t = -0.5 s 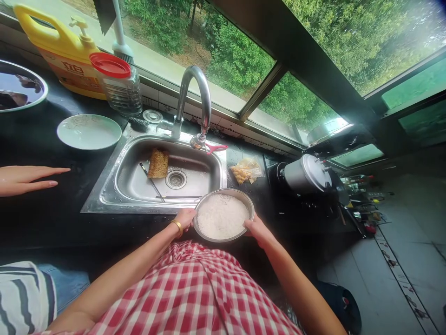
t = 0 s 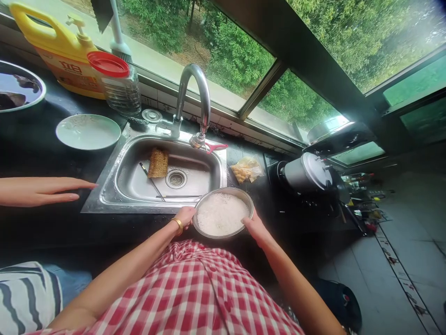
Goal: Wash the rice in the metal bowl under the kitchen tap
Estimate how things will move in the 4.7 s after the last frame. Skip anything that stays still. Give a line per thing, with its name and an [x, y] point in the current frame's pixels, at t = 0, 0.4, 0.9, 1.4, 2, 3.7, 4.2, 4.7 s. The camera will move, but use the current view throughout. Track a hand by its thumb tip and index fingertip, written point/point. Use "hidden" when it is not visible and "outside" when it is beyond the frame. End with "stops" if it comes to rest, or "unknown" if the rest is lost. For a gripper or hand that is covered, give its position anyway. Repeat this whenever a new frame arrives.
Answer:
left hand: [199, 209]/[197, 217] [198, 210]/[197, 216] [198, 211]/[196, 216] [197, 210]/[197, 216] [199, 210]/[196, 216] [208, 197]/[216, 190] [196, 205]/[208, 198] [202, 211]/[199, 213]

